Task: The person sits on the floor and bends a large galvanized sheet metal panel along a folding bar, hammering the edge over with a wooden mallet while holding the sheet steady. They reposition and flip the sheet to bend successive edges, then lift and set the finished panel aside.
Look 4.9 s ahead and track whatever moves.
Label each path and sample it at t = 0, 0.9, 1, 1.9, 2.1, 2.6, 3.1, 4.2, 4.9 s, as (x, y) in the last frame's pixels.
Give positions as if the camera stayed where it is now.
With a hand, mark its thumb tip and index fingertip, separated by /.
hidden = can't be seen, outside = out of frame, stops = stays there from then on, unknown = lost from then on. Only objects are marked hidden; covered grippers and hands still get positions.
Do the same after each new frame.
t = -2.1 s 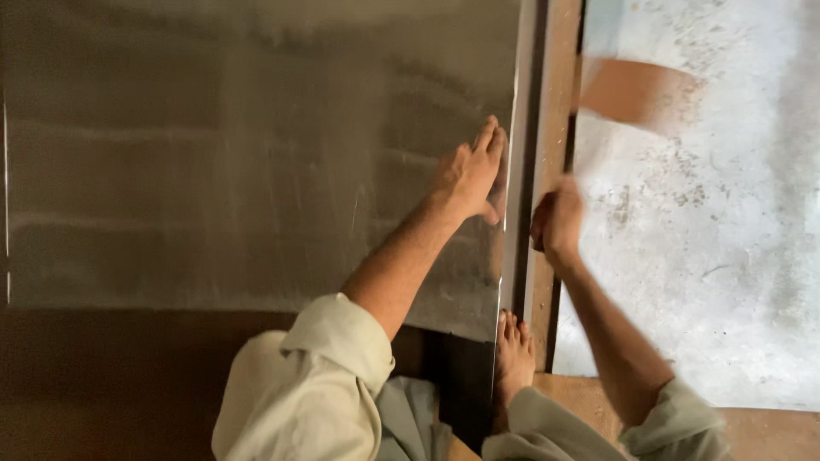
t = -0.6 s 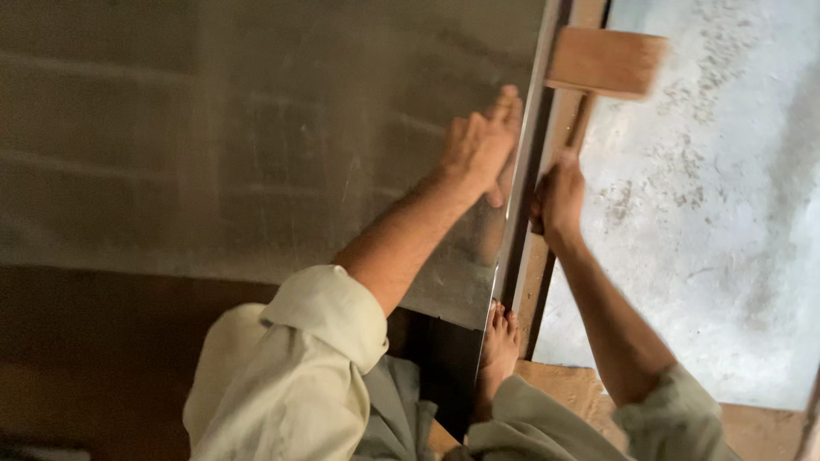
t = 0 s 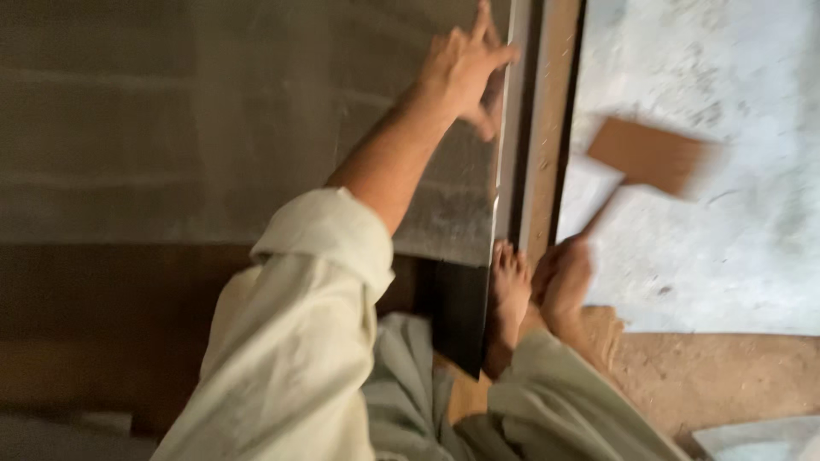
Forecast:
shiny galvanized sheet metal panel: (243, 102) (253, 122) (253, 118) (251, 147) (257, 140) (250, 120) hidden (253, 132) (234, 67)
wooden mallet: (643, 163) (570, 158) (695, 183) (603, 236) (564, 208) (571, 118) (633, 261) (533, 241) (564, 208)
left hand: (476, 133)/(511, 47) (488, 142)/(516, 53) (487, 144)/(514, 53) (505, 137)/(501, 112) (512, 121)/(508, 86) (476, 153)/(482, 32) unknown
right hand: (530, 241)/(521, 263) (518, 243)/(526, 234) (511, 239)/(522, 224) (490, 247)/(499, 215) (496, 268)/(491, 234) (532, 212)/(527, 226) (517, 270)/(517, 257) (486, 257)/(495, 229) (526, 260)/(528, 260)

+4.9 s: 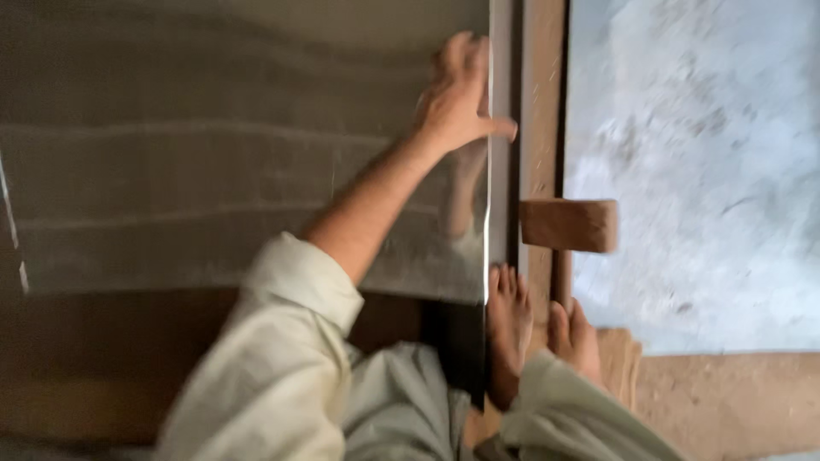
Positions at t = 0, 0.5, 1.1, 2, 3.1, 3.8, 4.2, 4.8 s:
shiny galvanized sheet metal panel: (243, 128) (249, 76) (262, 71) (253, 73) (230, 80) (226, 91) (232, 76) (232, 77)
wooden mallet: (568, 233) outside outside outside (622, 157) (625, 181) (560, 49) outside
left hand: (508, 131)/(492, 48) (467, 53)/(468, 14) (466, 67)/(462, 23) (467, 146)/(463, 24) (465, 144)/(461, 23) (468, 139)/(467, 17) (465, 144)/(465, 25) (461, 140)/(461, 15)
right hand: (532, 286)/(535, 286) outside outside (557, 45)/(552, 54) (558, 248)/(553, 261) (562, 270)/(547, 288) (543, 166)/(540, 187) outside

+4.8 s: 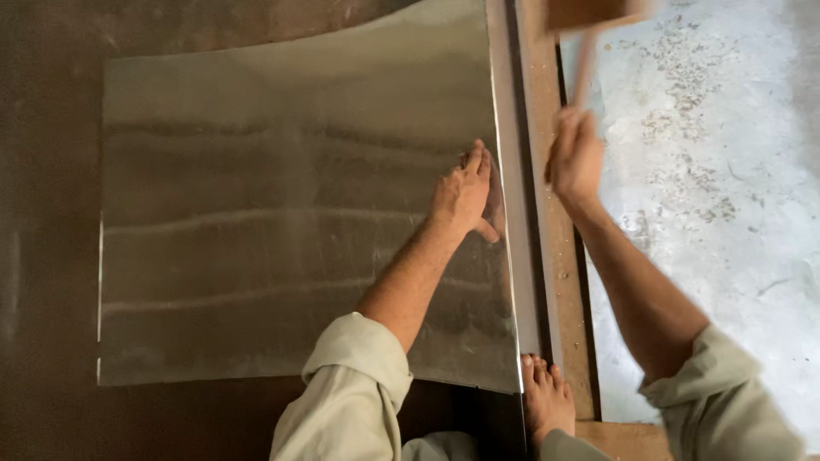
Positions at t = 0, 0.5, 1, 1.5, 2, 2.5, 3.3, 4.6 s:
shiny galvanized sheet metal panel: (301, 205) (308, 208) (311, 252) (313, 279) (308, 254) (308, 274) (316, 297) (306, 209)
wooden mallet: (592, 19) (550, 169) (553, 211) (791, 376) (668, 314) (731, 420) (663, 406) (565, 82)
left hand: (489, 244)/(481, 150) (503, 375)/(495, 376) (499, 379)/(496, 376) (499, 382)/(501, 379) (498, 378)/(500, 378) (501, 380)/(500, 378) (499, 386)/(499, 387) (489, 146)/(483, 112)
right hand: (556, 125)/(548, 138) (510, 250)/(533, 247) (532, 284)/(542, 291) (538, 378)/(556, 386) (607, 373)/(602, 381) (531, 381)/(531, 350) (526, 378)/(527, 352) (552, 170)/(558, 178)

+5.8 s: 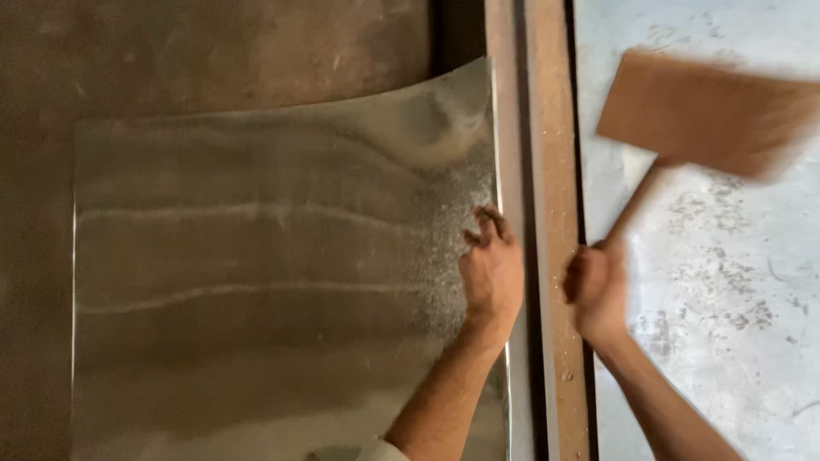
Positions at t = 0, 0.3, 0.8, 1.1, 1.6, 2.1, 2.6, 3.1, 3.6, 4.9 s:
shiny galvanized sheet metal panel: (288, 282) (294, 283) (302, 270) (293, 273) (300, 259) (301, 269) (281, 299) (266, 305) (271, 309) (303, 313)
wooden mallet: (698, 122) (661, 88) outside (650, 287) (694, 207) (644, 97) (690, 24) (727, 339) (706, 421) (588, 187)
left hand: (492, 241)/(485, 205) (487, 238)/(480, 204) (500, 257)/(486, 209) (476, 264)/(470, 163) (477, 263)/(477, 162) (474, 264)/(477, 161) (479, 282)/(479, 193) (478, 333)/(472, 233) (476, 329)/(476, 224) (484, 327)/(472, 228)
right hand: (599, 241)/(584, 270) (592, 206)/(574, 237) (618, 189)/(610, 208) (614, 344)/(606, 344) (579, 300)/(572, 321) (557, 219)/(550, 237) (617, 214)/(601, 233) (611, 427)/(593, 440) outside (575, 306)/(560, 321)

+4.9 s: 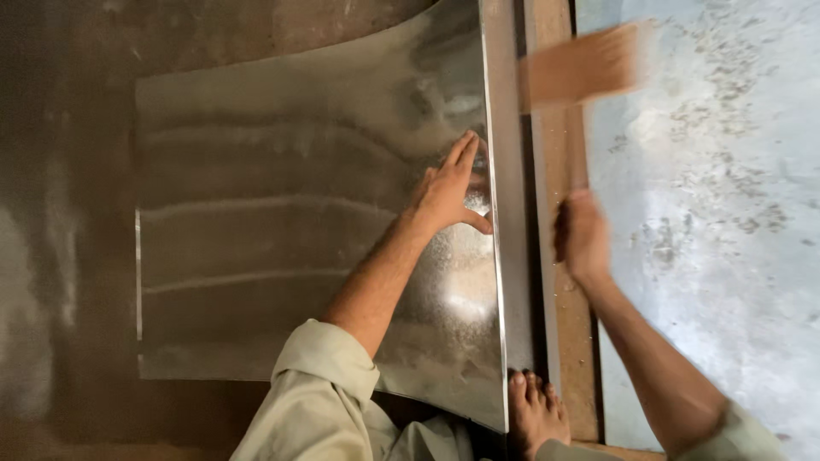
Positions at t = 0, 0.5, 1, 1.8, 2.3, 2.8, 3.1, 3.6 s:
shiny galvanized sheet metal panel: (320, 218) (340, 205) (347, 210) (317, 226) (311, 254) (305, 268) (302, 267) (300, 249)
wooden mallet: (577, 77) (556, 31) outside (778, 219) (723, 333) (714, 388) (720, 317) (715, 206)
left hand: (486, 234)/(472, 139) (479, 242)/(470, 137) (477, 243)/(467, 138) (487, 288)/(469, 209) (499, 280)/(477, 189) (499, 282)/(480, 183) (502, 290)/(483, 187) (505, 287)/(486, 192)
right hand: (568, 196)/(558, 220) (554, 140)/(544, 160) (536, 78)/(533, 97) (605, 299)/(596, 300) (524, 384)/(523, 352) (522, 387)/(525, 362) (549, 399)/(556, 382) (592, 298)/(572, 318)

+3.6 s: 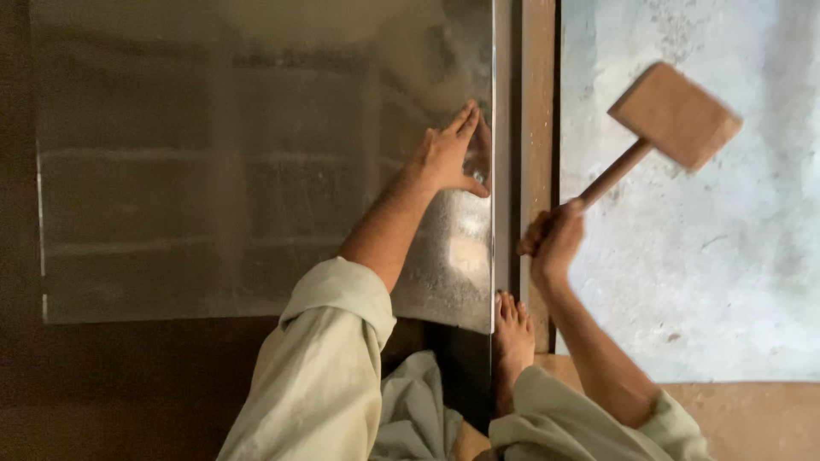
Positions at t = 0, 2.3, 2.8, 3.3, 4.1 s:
shiny galvanized sheet metal panel: (263, 147) (292, 241) outside (780, 167) (763, 190)
wooden mallet: (669, 124) hidden (668, 452) stops
left hand: (480, 202)/(470, 106) outside unknown
right hand: (566, 201)/(546, 222) (458, 303)/(463, 263) (516, 328)/(537, 301) (554, 303)/(542, 295) (621, 337)/(612, 335)

